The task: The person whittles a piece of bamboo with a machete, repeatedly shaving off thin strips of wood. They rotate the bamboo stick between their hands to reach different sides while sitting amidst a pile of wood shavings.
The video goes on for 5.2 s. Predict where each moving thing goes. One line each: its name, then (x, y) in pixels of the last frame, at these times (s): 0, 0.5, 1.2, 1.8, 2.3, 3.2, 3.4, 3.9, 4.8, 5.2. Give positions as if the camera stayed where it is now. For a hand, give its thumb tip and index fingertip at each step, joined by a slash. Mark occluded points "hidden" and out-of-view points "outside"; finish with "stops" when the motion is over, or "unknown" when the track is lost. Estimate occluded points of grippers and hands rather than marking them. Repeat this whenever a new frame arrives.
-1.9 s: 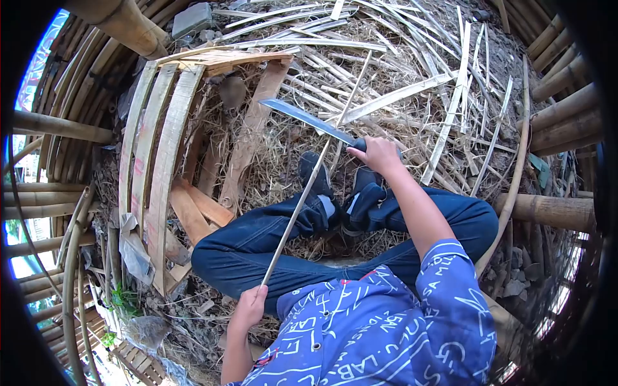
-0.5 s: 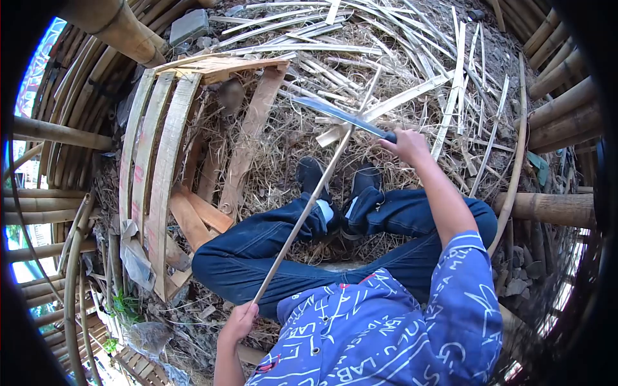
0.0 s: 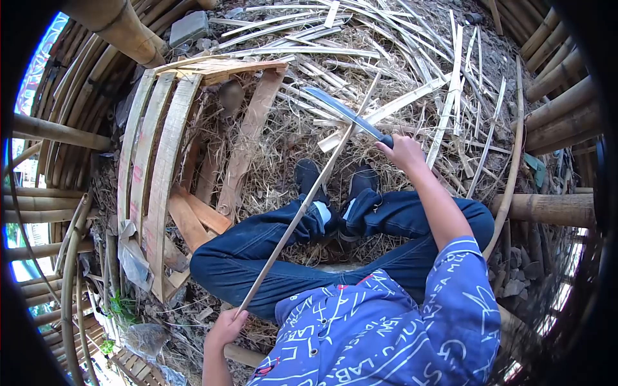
machete with dark handle: (355, 120) (419, 103) (414, 99) (464, 92) (420, 104) (309, 188) (301, 198) (277, 235) (305, 199) (300, 193)
long thin bamboo strip: (312, 194) (345, 224) (323, 199) (276, 164) (306, 166) (320, 172) (317, 173) (335, 175) stops
left hand: (247, 310)/(243, 321) (244, 333)/(241, 337) (232, 321)/(227, 326) (219, 311)/(217, 318) (239, 281)/(232, 280) (261, 287)/(257, 291) (261, 283)/(255, 286) (295, 288)/(292, 288) stops
right hand: (377, 142)/(396, 141) (431, 123)/(447, 133) (432, 123)/(450, 126) (475, 121)/(485, 136) (430, 140)/(430, 164) (329, 221)/(341, 227) (324, 232)/(338, 233) (310, 265)/(326, 253) (339, 231)/(358, 221) (344, 216)/(363, 205)

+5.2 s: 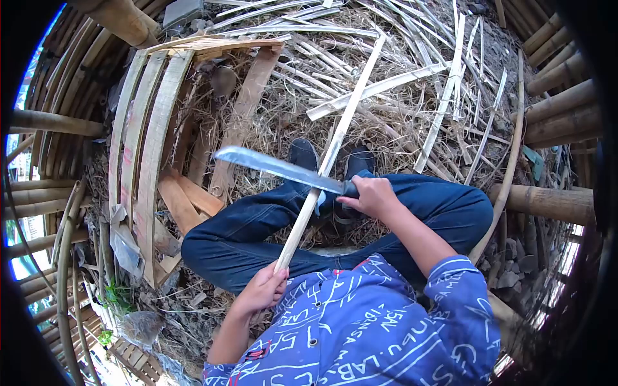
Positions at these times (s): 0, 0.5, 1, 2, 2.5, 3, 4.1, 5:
machete with dark handle: (295, 173) (329, 126) (318, 135) (326, 130) (336, 124) (344, 117) (371, 80) (401, 64)
long thin bamboo strip: (333, 150) (330, 156) (327, 158) (324, 153) (339, 152) (339, 152) (334, 142) (351, 147)
left hand: (285, 268)/(287, 274) (283, 274)/(284, 279) (276, 280)/(278, 284) (273, 258)/(271, 274) (276, 270)/(273, 280) (272, 274)/(266, 282) (255, 280)/(250, 287) (256, 277)/(247, 284)
right hand: (339, 197)/(360, 186) (362, 152)/(383, 146) (354, 162)/(375, 156) (354, 157)/(376, 153) (367, 149)/(388, 145) (377, 145)/(400, 140) (410, 120)/(429, 118) (429, 98)/(444, 102)

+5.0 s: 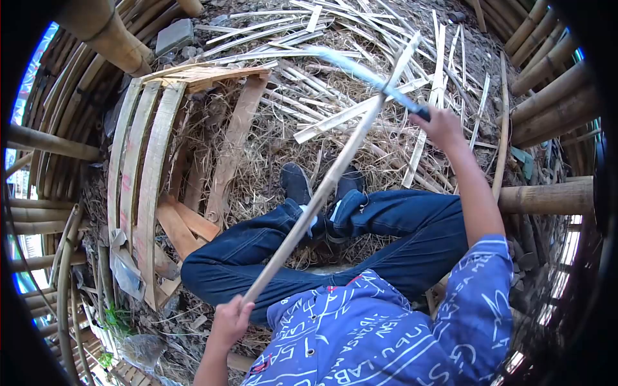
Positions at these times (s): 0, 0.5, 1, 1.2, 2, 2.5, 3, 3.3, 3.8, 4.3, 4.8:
machete with dark handle: (380, 85) (418, 69) (406, 84) (397, 101) (285, 196) (285, 183) (298, 170) (294, 209) (283, 236) (315, 144) (273, 234)
long thin bamboo strip: (337, 169) (345, 185) (338, 162) (330, 160) (286, 187) (271, 185) (293, 159) (309, 143) (309, 152) (309, 162) (310, 154)
left hand: (253, 297)/(245, 304) (243, 313)/(234, 319) (235, 296)/(227, 303) (239, 288)/(232, 296) (274, 292)/(273, 280) (254, 308)/(247, 312) (287, 295)/(276, 291) (319, 264)/(302, 263) (312, 267)/(301, 262) (305, 278)/(296, 279) (305, 262)/(299, 262)
right hand: (409, 115)/(425, 117) (436, 95)/(452, 106) (436, 122)/(453, 123) (425, 142)/(443, 143) (319, 233)/(330, 232) (319, 228)/(328, 232) (336, 239)/(344, 238) (335, 249)/(342, 241) (343, 240)/(348, 230) (367, 172)/(370, 167) (335, 247)/(337, 237)

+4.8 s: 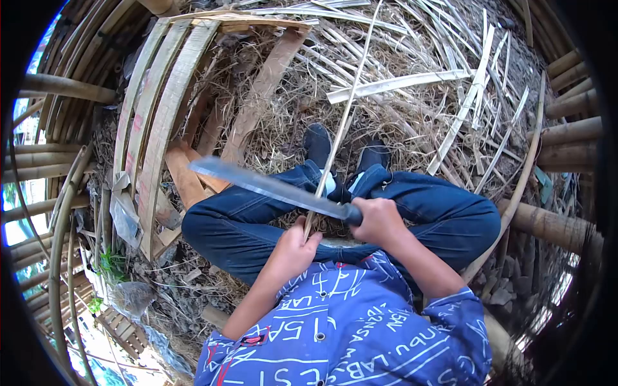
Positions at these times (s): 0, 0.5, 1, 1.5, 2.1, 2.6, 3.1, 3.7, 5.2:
machete with dark handle: (290, 195) (289, 187) (285, 182) (334, 115) (288, 167) (293, 161) (377, 89) (296, 162) (351, 93)
long thin bamboo strip: (345, 116) (338, 121) (335, 122) (342, 119) (334, 123) (335, 121) (326, 137) (335, 128) (317, 150)
left hand: (318, 231)/(312, 229) (306, 227)/(300, 223) (305, 225)/(296, 223) (311, 231)/(305, 232) (307, 223)/(301, 229) (306, 225)/(302, 230) (290, 244)/(286, 248) (305, 236)/(300, 239) (266, 288)/(264, 288)
right hand: (353, 221)/(356, 210) (354, 197)/(360, 187) (354, 191)/(358, 180) (383, 154)/(386, 148) (355, 180)/(359, 168) (362, 173)/(362, 160) (411, 134)/(411, 126) (365, 183)/(367, 174) (398, 120)/(400, 112)

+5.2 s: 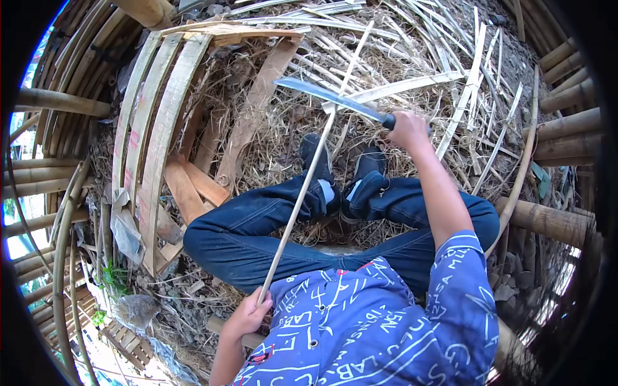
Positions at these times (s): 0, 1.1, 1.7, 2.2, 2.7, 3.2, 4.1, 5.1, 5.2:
machete with dark handle: (346, 102) (338, 122) (384, 106) (420, 99) (439, 89) (457, 90) (449, 101) (457, 110) (455, 109)
long thin bamboo strip: (315, 161) (320, 153) (336, 179) (351, 193) (347, 178) (354, 181) (351, 183) (358, 190) (361, 183)
left hand: (271, 299)/(269, 299) (268, 269)/(266, 276) (245, 298)/(244, 302) (242, 304)/(239, 307) (244, 296)/(242, 299) (246, 301)/(241, 303) (245, 287)/(235, 289) (257, 274)/(250, 279) (255, 277)/(247, 281)
right hand: (394, 127)/(395, 119) (383, 149)/(384, 140) (432, 134)/(432, 126) (456, 129)/(458, 121) (473, 123)/(473, 120) (491, 122)/(492, 116) (482, 136)/(485, 132) (489, 140)/(490, 135) (486, 145)/(487, 139)

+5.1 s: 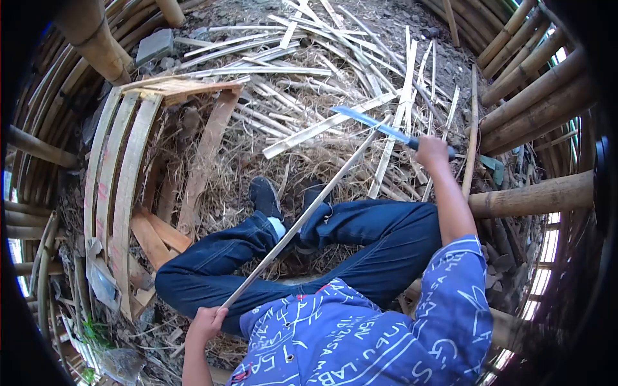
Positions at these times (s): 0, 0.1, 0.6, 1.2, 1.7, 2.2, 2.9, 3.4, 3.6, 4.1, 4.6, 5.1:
machete with dark handle: (386, 129) (384, 129) (349, 127) (388, 123) (343, 154) (427, 108) (391, 101) (358, 130) (356, 114) (351, 149) (329, 117) (313, 91)
long thin bamboo strip: (302, 220) (305, 214) (304, 202) (307, 212) (305, 201) (281, 171) (290, 181) (289, 155) (273, 177) (267, 189) (255, 193) (276, 126)
left hand: (224, 307)/(219, 313) (223, 310)/(217, 316) (222, 307)/(217, 315) (225, 308)/(220, 316) (224, 306)/(219, 315) (219, 306)/(215, 315) (227, 286)/(225, 289) (262, 268)/(258, 269) (275, 239)/(271, 241) (266, 264)/(270, 263) (252, 261)/(252, 269) (279, 234)/(264, 227)
right hand: (422, 148)/(422, 143) (419, 153)/(420, 148) (392, 161)/(391, 156) (423, 150)/(425, 144) (389, 169)/(390, 162) (451, 142)/(454, 139) (412, 151)/(416, 150) (387, 171)/(389, 167) (387, 170)/(390, 170) (371, 181)/(376, 179) (396, 182)/(400, 178) (350, 135)/(361, 129)

